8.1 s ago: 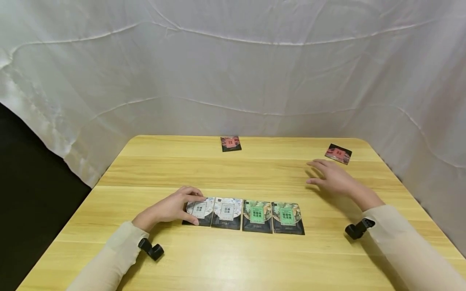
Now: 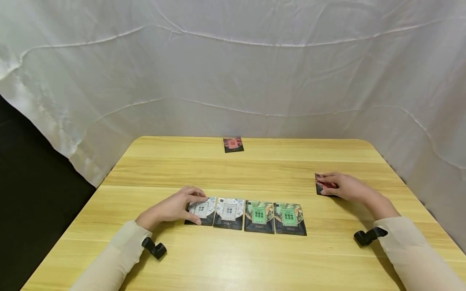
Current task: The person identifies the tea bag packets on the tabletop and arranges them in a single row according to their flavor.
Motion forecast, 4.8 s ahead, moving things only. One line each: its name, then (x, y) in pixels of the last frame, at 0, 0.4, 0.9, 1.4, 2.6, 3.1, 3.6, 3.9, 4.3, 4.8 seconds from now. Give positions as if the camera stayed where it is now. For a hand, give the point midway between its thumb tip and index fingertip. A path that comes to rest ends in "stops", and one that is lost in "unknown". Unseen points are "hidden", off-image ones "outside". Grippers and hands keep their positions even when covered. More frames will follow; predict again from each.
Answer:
red tea bag packet: (328, 184) (328, 188) (327, 191) (327, 195) (323, 209) (321, 214) (321, 217) (320, 218) stops
right hand: (319, 184) (319, 188) (318, 191) (318, 195) (313, 209) (311, 212) (309, 216) (309, 218) (308, 220) (308, 214)

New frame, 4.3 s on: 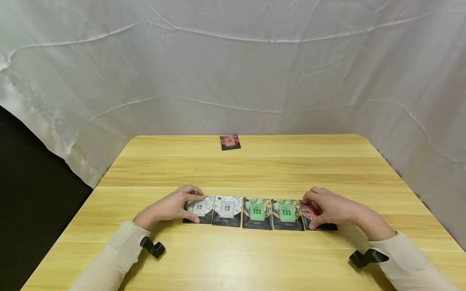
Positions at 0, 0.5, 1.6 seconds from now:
right hand: (306, 215) (306, 210) (272, 181)

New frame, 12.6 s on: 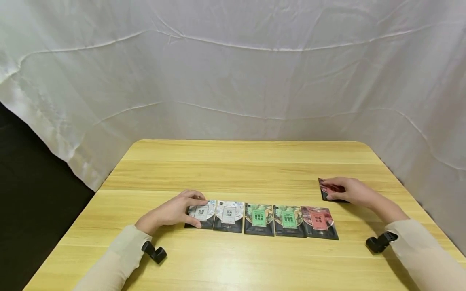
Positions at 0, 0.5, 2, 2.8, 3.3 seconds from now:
red tea bag packet: (333, 190) (341, 198) (350, 219) stops
right hand: (325, 189) (333, 197) (339, 219) stops

